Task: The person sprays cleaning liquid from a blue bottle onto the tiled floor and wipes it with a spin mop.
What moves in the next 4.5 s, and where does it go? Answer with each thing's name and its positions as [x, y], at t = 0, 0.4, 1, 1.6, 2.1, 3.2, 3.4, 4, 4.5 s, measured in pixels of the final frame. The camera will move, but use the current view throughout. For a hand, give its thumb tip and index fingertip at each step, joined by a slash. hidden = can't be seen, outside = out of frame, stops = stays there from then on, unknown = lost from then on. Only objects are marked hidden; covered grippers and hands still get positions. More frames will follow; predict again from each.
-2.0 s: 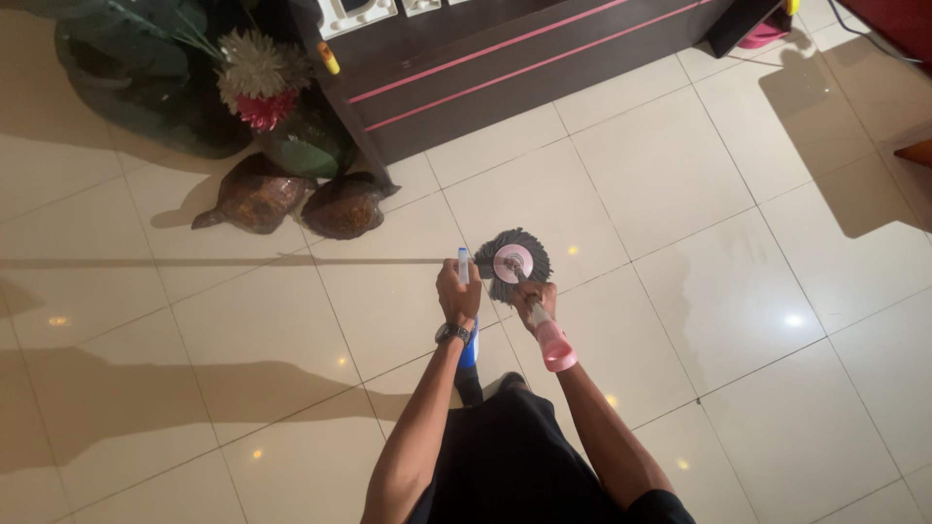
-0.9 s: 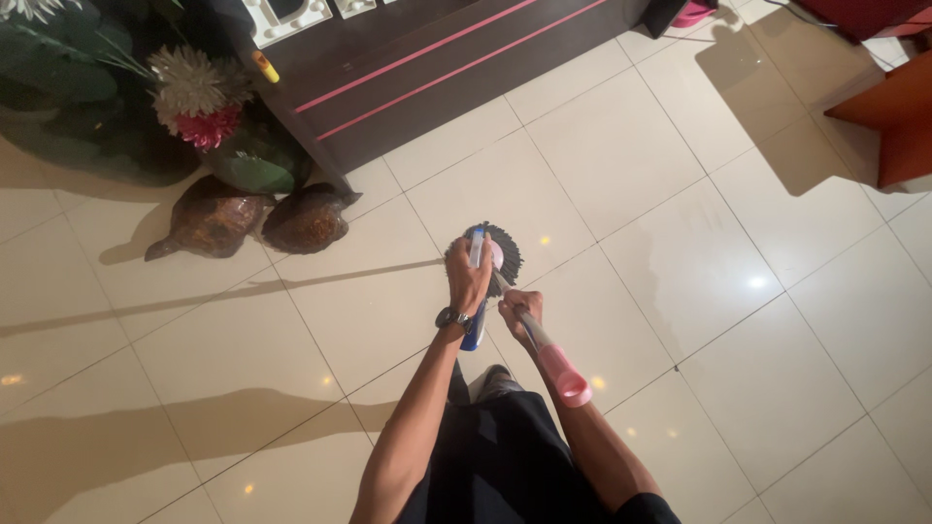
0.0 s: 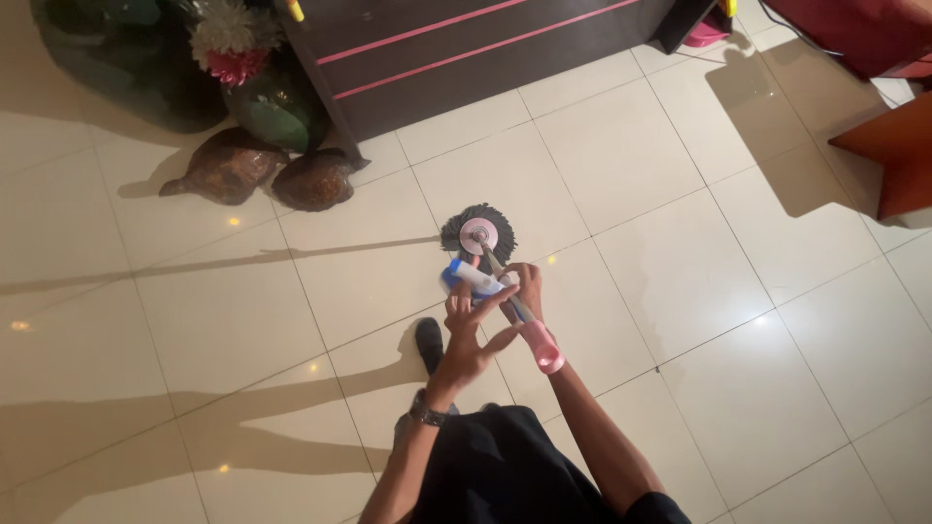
spin mop with pink handle: [498, 271] [475, 297] [462, 305] [449, 211] [445, 153] [487, 314] [494, 331] [494, 357] [511, 369]
blue spray bottle: [463, 277] [456, 337] [463, 354] [458, 225] [464, 167] [500, 371] [508, 393] [502, 422] [517, 443]
left hand: [524, 332]/[512, 281] [509, 408]/[511, 342] [519, 433]/[541, 390] [505, 301]/[530, 288] [492, 240]/[488, 250] [528, 449]/[523, 459] [545, 475]/[527, 487] [542, 505]/[525, 514] outside
right hand: [492, 295]/[503, 275] [471, 337]/[479, 318] [488, 347]/[494, 330] [476, 273]/[480, 261] [459, 218]/[461, 209] [489, 350]/[492, 338] [494, 367]/[496, 355] [498, 397]/[499, 385] [503, 391]/[504, 382]

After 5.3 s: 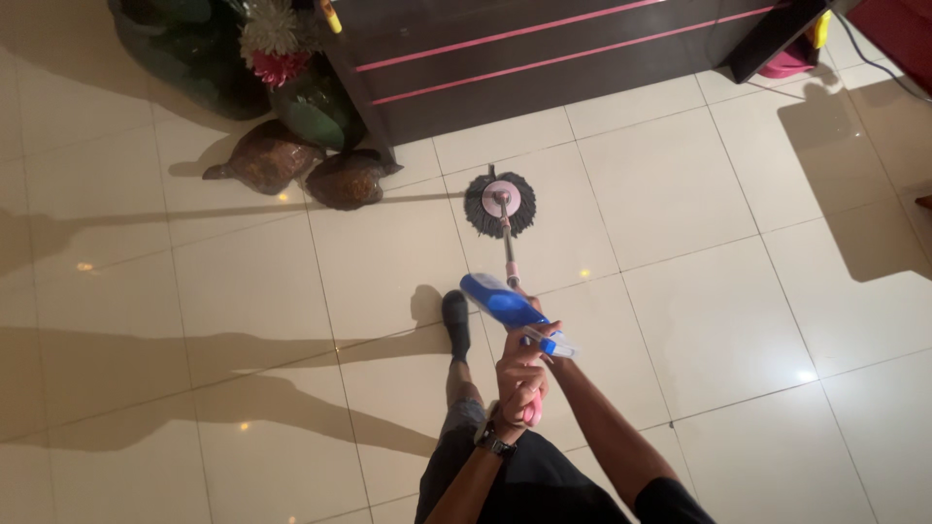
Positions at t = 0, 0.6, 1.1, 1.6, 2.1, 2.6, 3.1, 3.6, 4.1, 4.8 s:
spin mop with pink handle: [511, 269] [495, 177] [497, 192] [513, 289] [520, 337] [530, 300] [536, 187] [558, 141] [560, 166] [558, 294]
blue spray bottle: [510, 307] [493, 199] [494, 212] [505, 323] [502, 380] [524, 340] [541, 213] [555, 144] [555, 165] [520, 279]
left hand: [534, 388]/[535, 397] [501, 272]/[508, 288] [505, 279]/[507, 301] [512, 396]/[527, 409] [508, 468]/[498, 474] [522, 416]/[528, 433] [542, 273]/[549, 291] [547, 202]/[536, 217] [544, 216]/[549, 237] [483, 315]/[521, 313]
right hand: [504, 322]/[506, 317] [489, 245]/[491, 243] [491, 249]/[493, 248] [500, 323]/[500, 320] [497, 367]/[498, 365] [507, 338]/[506, 339] [523, 258]/[522, 261] [536, 199]/[534, 202] [536, 211]/[532, 215] [509, 309]/[513, 302]

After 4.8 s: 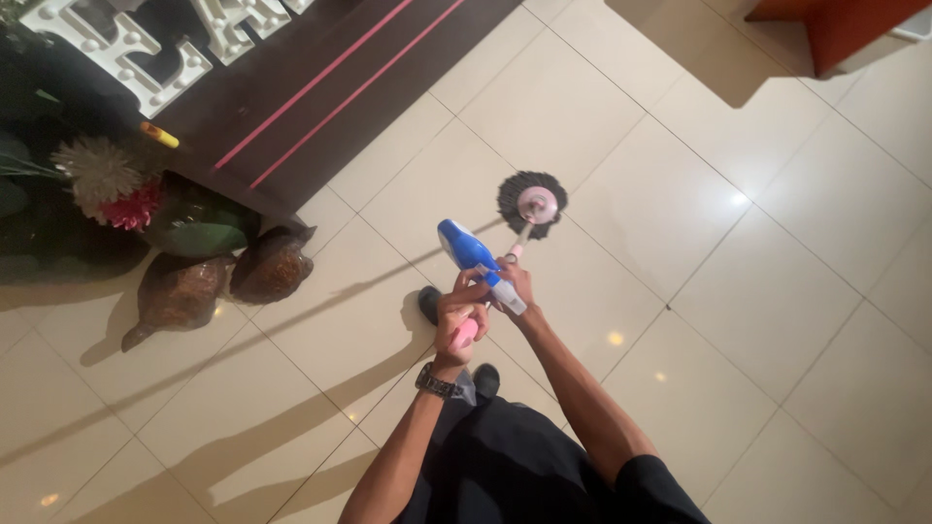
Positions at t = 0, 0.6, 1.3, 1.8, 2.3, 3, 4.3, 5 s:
spin mop with pink handle: [515, 250] [526, 249] [418, 167] [381, 100] [347, 99] [229, 162] [393, 290] [496, 346]
blue spray bottle: [475, 259] [489, 241] [363, 151] [338, 80] [300, 84] [142, 159] [312, 290] [451, 327]
left hand: [462, 309]/[493, 287] [479, 295]/[510, 270] [350, 210]/[385, 186] [331, 137]/[362, 117] [288, 137]/[323, 141] [119, 219]/[141, 243] [285, 362]/[293, 366] [403, 364]/[400, 382]
right hand: [484, 287]/[483, 279] [501, 276]/[505, 271] [409, 205]/[413, 205] [381, 158]/[385, 161] [357, 159]/[357, 161] [259, 204]/[256, 213] [379, 304]/[381, 299] [455, 349]/[466, 345]

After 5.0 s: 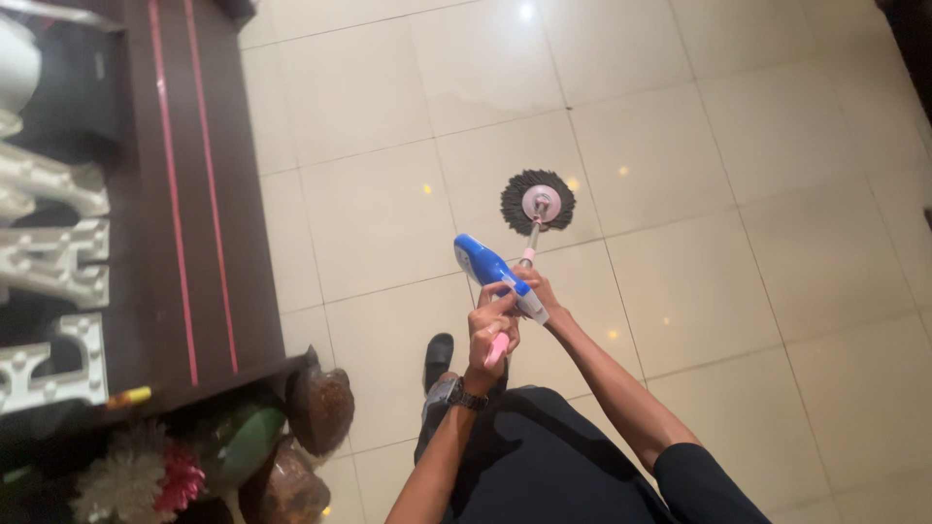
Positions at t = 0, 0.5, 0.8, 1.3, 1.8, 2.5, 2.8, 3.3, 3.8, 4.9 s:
spin mop with pink handle: [529, 255] [551, 230] [584, 225] [675, 241] [778, 214] [922, 146] outside outside outside outside
blue spray bottle: [494, 272] [537, 232] [569, 221] [667, 245] [781, 233] [843, 216] [906, 193] outside outside outside
left hand: [497, 330]/[509, 345] [530, 296]/[531, 313] [549, 278]/[548, 298] [634, 291]/[613, 314] [733, 263]/[711, 263] [861, 204]/[835, 210] [927, 178]/[905, 177] outside outside outside
right hand: [505, 296]/[508, 285] [527, 267]/[531, 265] [548, 260]/[554, 263] [614, 276]/[624, 272] [726, 254]/[763, 249] [814, 210]/[845, 201] [893, 190]/outside outside outside outside

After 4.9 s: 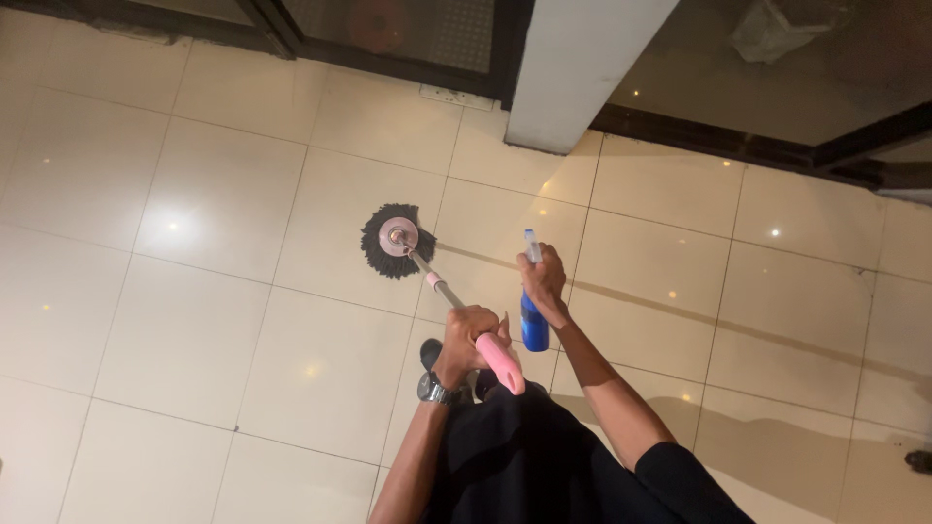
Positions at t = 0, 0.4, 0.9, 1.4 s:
spin mop with pink handle: [435, 282] [451, 299] [463, 311] [436, 299]
blue spray bottle: [533, 306] [570, 324] [600, 323] [532, 340]
left hand: [507, 330]/[487, 340] [529, 349]/[511, 359] [543, 357]/[524, 368] [499, 349]/[483, 361]
right hand: [522, 256]/[530, 257] [566, 274]/[575, 274] [606, 270]/[614, 273] [521, 294]/[527, 290]

